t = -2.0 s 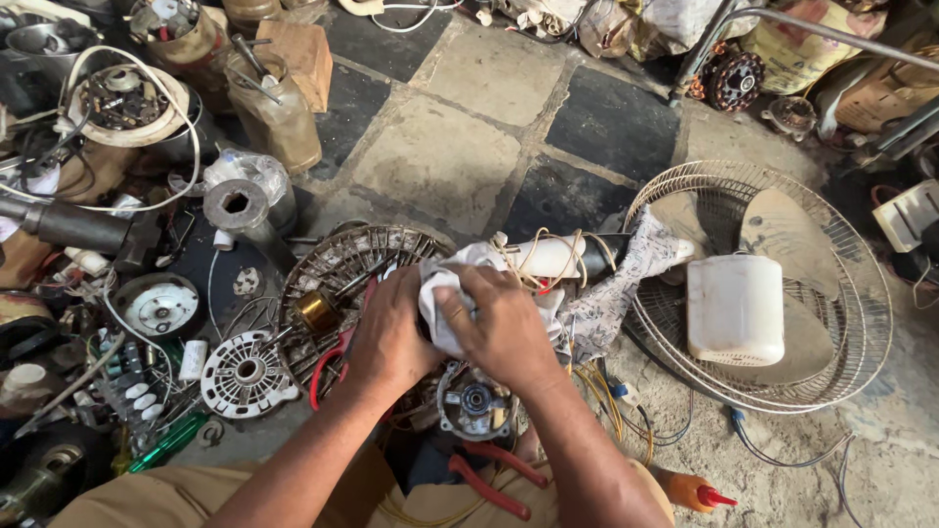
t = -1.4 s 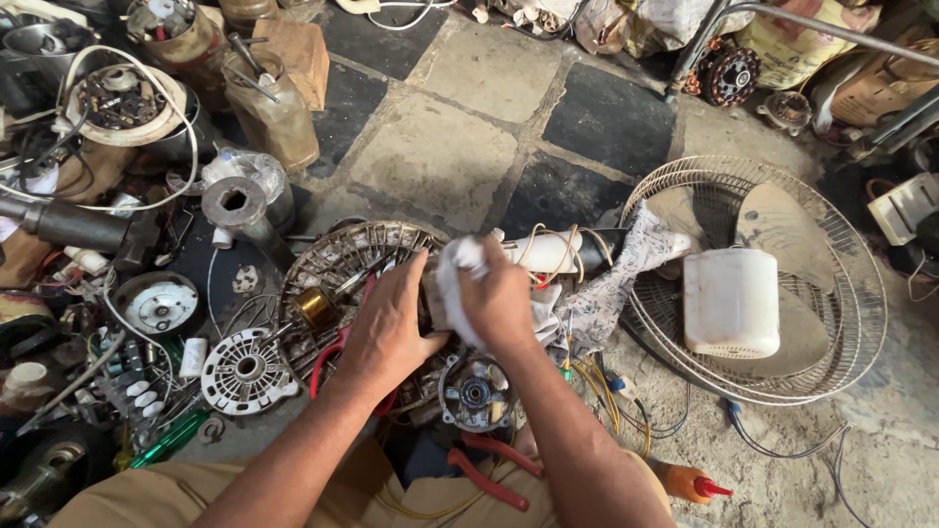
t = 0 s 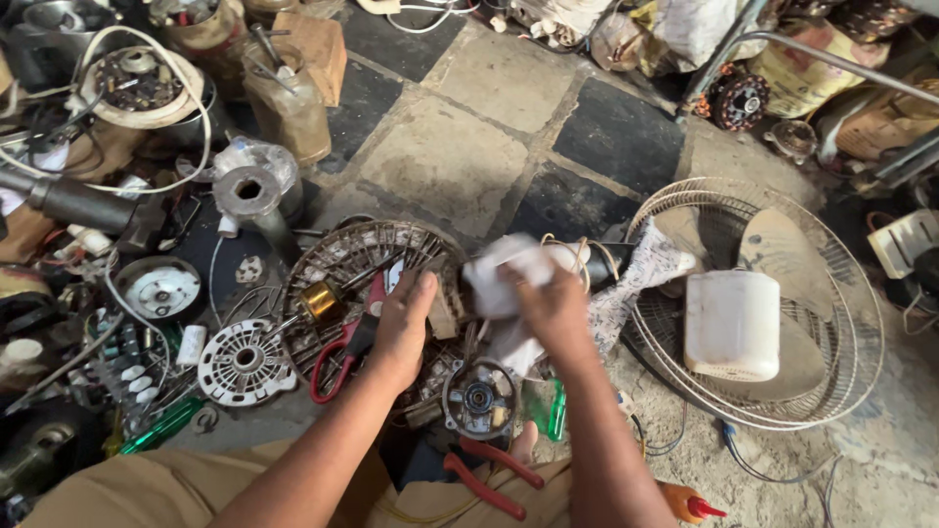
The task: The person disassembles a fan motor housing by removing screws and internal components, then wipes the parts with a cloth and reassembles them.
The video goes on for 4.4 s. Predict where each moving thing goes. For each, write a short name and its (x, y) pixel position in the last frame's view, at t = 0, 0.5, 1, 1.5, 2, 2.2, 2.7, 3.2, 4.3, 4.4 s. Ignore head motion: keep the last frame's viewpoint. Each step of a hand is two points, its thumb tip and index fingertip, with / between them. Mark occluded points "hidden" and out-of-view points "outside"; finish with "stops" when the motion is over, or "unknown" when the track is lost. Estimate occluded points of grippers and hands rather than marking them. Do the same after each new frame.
white wiping cloth: (506, 276) (438, 282) (487, 300) (434, 277) (428, 300) (433, 307) (535, 289) (469, 298) (434, 299) (436, 299)
square motor stator with windings: (445, 298) (410, 319) (406, 312) (404, 320) (403, 315) (409, 310) (425, 306) (421, 334) (355, 318) (353, 314)
left hand: (427, 279)/(443, 267) (401, 280)/(425, 268) (396, 284)/(423, 266) (398, 282)/(423, 267) (401, 280)/(430, 266) (406, 279)/(436, 269) (401, 276)/(431, 263) (421, 277)/(438, 265) (274, 278)/(290, 280) (271, 276)/(275, 277)
right hand: (514, 276)/(520, 256) (451, 290)/(467, 252) (493, 258)/(484, 250) (442, 306)/(451, 261) (426, 328)/(450, 301) (415, 334)/(440, 317) (579, 246)/(575, 234) (452, 279)/(460, 271) (395, 265)/(418, 258) (395, 264)/(420, 256)

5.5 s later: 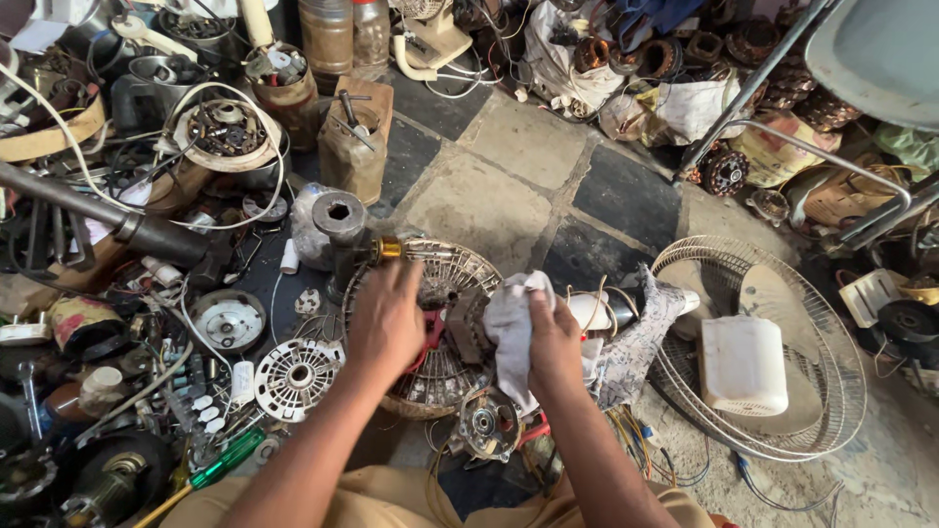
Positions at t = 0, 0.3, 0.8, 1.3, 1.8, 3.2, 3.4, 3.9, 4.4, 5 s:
white wiping cloth: (514, 330) (557, 333) (524, 362) (565, 333) (542, 349) (625, 314) stops
gold rotor with steel shaft: (387, 249) (399, 256) (420, 269) (446, 285) (493, 287) (523, 286) (507, 283) (509, 257) (510, 261) (502, 258)
left hand: (407, 301)/(412, 258) (395, 255)/(394, 234) (450, 275)/(479, 248) (446, 307)/(441, 268) (470, 287)/(483, 264) (512, 282)/(530, 245) (534, 297)/(512, 261) (540, 250)/(532, 248) (541, 264)/(517, 251) (514, 250)/(513, 247)
right hand: (540, 291)/(529, 286) (611, 297)/(594, 287) (482, 283)/(495, 264) (496, 292)/(489, 275) (555, 307)/(559, 277) (580, 291)/(574, 280) (616, 281)/(609, 274) (545, 297)/(519, 297) (535, 295)/(519, 302) (546, 289)/(540, 276)

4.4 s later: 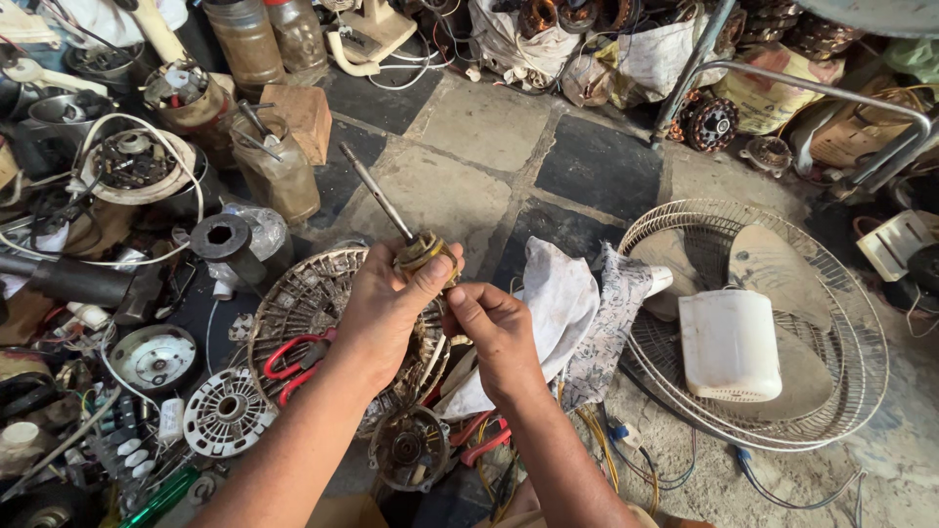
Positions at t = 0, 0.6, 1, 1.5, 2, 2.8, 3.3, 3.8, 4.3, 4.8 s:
white wiping cloth: (550, 311) (550, 311) (550, 311) (550, 311) (550, 311) (550, 311) (550, 311) (550, 311) (527, 309) (477, 318)
gold rotor with steel shaft: (427, 260) (423, 256) (430, 261) (439, 266) (449, 269) (466, 277) (510, 260) (644, 249) (570, 277) (517, 281)
left hand: (441, 261)/(428, 248) (417, 248)/(429, 243) (428, 268)/(432, 245) (438, 286)/(430, 237) (464, 294)/(446, 247) (431, 267)/(439, 248) (425, 238)/(434, 229) (504, 310)/(496, 305) (513, 268)/(533, 238) (476, 266)/(490, 263)
right hand: (457, 294)/(446, 303) (476, 285)/(473, 270) (466, 291)/(470, 271) (468, 291)/(473, 273) (468, 306)/(484, 260) (469, 305)/(479, 258) (532, 278)/(526, 252) (663, 259)/(642, 244) (543, 298)/(572, 249) (511, 288)/(511, 269)

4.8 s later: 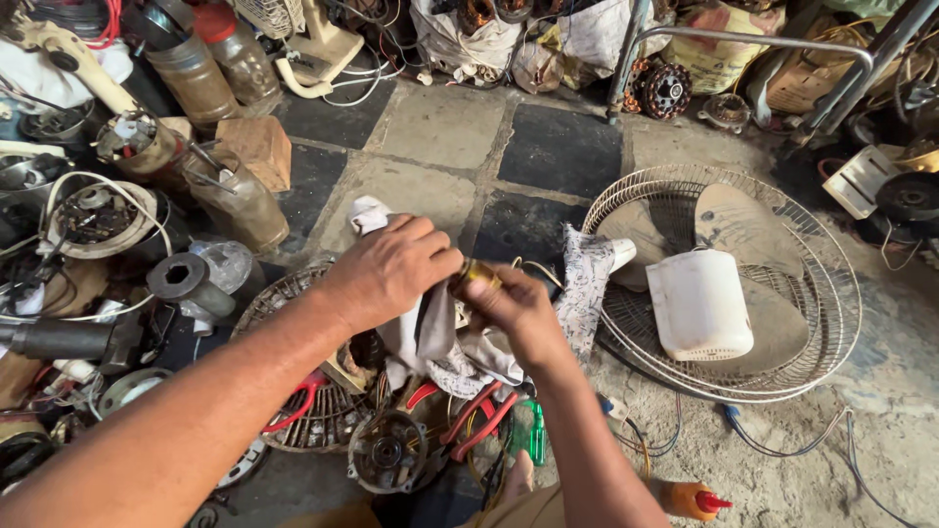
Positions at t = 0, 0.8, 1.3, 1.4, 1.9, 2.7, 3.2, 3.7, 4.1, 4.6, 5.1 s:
white wiping cloth: (433, 323) (482, 323) (458, 336) stops
gold rotor with steel shaft: (475, 279) (529, 251) (492, 272) (491, 272) (485, 274) (474, 274) (458, 285) (457, 289) (448, 288) (424, 273) (425, 279)
left hand: (430, 269)/(443, 265) (462, 288)/(454, 267) (457, 264)/(465, 251) (456, 266)/(462, 254) (419, 256)/(428, 243) (407, 251)/(416, 236) (426, 271)/(435, 261) (348, 230)/(360, 231) (434, 283)/(441, 286) (412, 284)/(413, 258) (416, 295)/(409, 251)
right hand: (467, 287)/(471, 267) (541, 257)/(522, 244) (476, 302)/(492, 249) (473, 305)/(491, 250) (465, 307)/(485, 249) (452, 305)/(476, 248) (446, 316)/(455, 264) (444, 320)/(457, 265) (434, 325)/(464, 246) (469, 297)/(472, 277) (467, 296)/(470, 282)

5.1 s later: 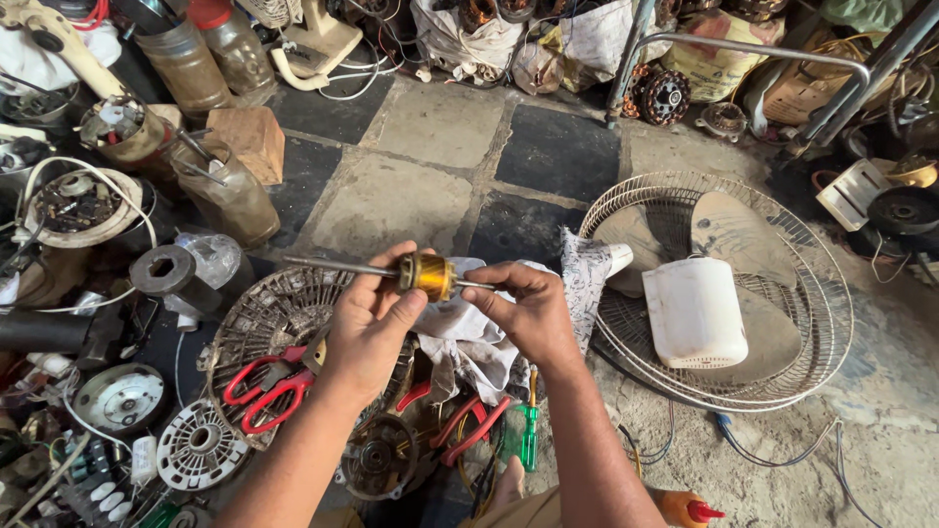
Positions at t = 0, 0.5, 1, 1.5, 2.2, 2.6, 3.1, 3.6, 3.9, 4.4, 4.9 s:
gold rotor with steel shaft: (427, 276) (233, 355) (418, 389) (473, 372) (426, 409) (421, 414) (414, 420) (413, 416) stops
grey metal motor end housing with gearbox: (379, 455) (379, 455) (379, 455) (379, 455) (360, 458) (354, 464) (357, 463) (352, 463) (348, 462) (341, 460) (335, 466)
left hand: (418, 292)/(411, 247) (211, 318)/(230, 318) (426, 404)/(398, 345) (360, 475)/(346, 439) (410, 466)/(381, 428) (415, 473)/(381, 423) (417, 476)/(383, 425) (413, 471)/(387, 425) (411, 467)/(387, 424) (405, 450)/(379, 424) (400, 451)/(377, 424)
right hand: (467, 294)/(470, 280) (482, 289)/(482, 282) (445, 414)/(437, 372) (469, 379)/(468, 364) (421, 426)/(423, 382) (420, 437)/(426, 388) (419, 450)/(417, 400) (410, 441)/(420, 402) (409, 439)/(419, 403) (412, 422)/(421, 410) (409, 423)/(416, 412)

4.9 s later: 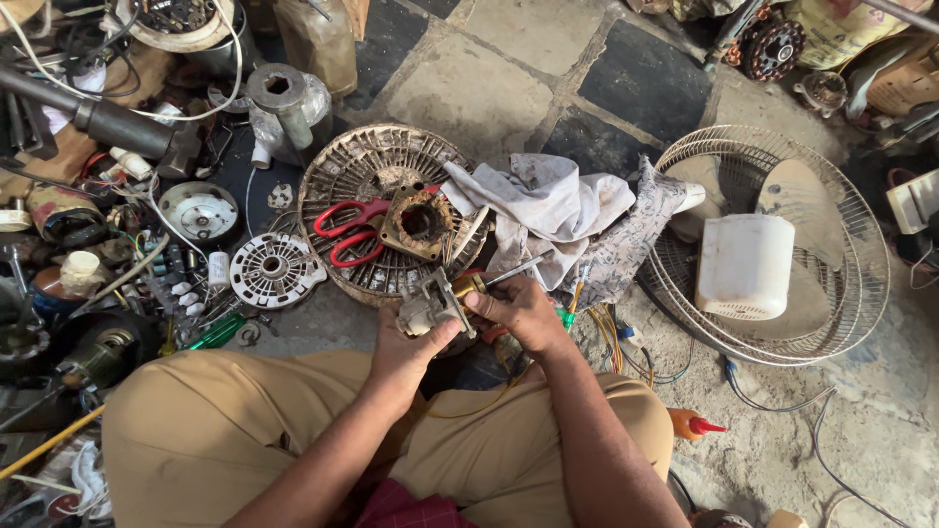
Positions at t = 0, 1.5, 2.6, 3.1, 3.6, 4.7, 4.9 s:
square motor stator with windings: (418, 223) (418, 223) (418, 223) (418, 223) (418, 223) (441, 209) (436, 197)
gold rotor with steel shaft: (468, 290) (549, 264) (521, 275) hidden hidden (496, 309) (496, 309)
grey metal motor end housing with gearbox: (431, 308) (414, 294) (430, 298) (433, 294) (418, 281) (406, 279) (399, 275)
red-handled scissors: (357, 230) (357, 230) (357, 230) (357, 230) (357, 230) (357, 230) (361, 210)
left hand: (449, 324)/(421, 298) (375, 295)/(409, 305) (389, 306)/(418, 316) (394, 304)/(416, 307) (378, 286)/(401, 312) (371, 245)/(364, 251) (368, 228)/(343, 178)
right hand: (469, 299)/(467, 293) (526, 272)/(548, 243) (513, 293)/(529, 254) (516, 301)/(508, 277) (509, 260)/(522, 250) (468, 199)/(480, 184) (465, 191)/(478, 178)

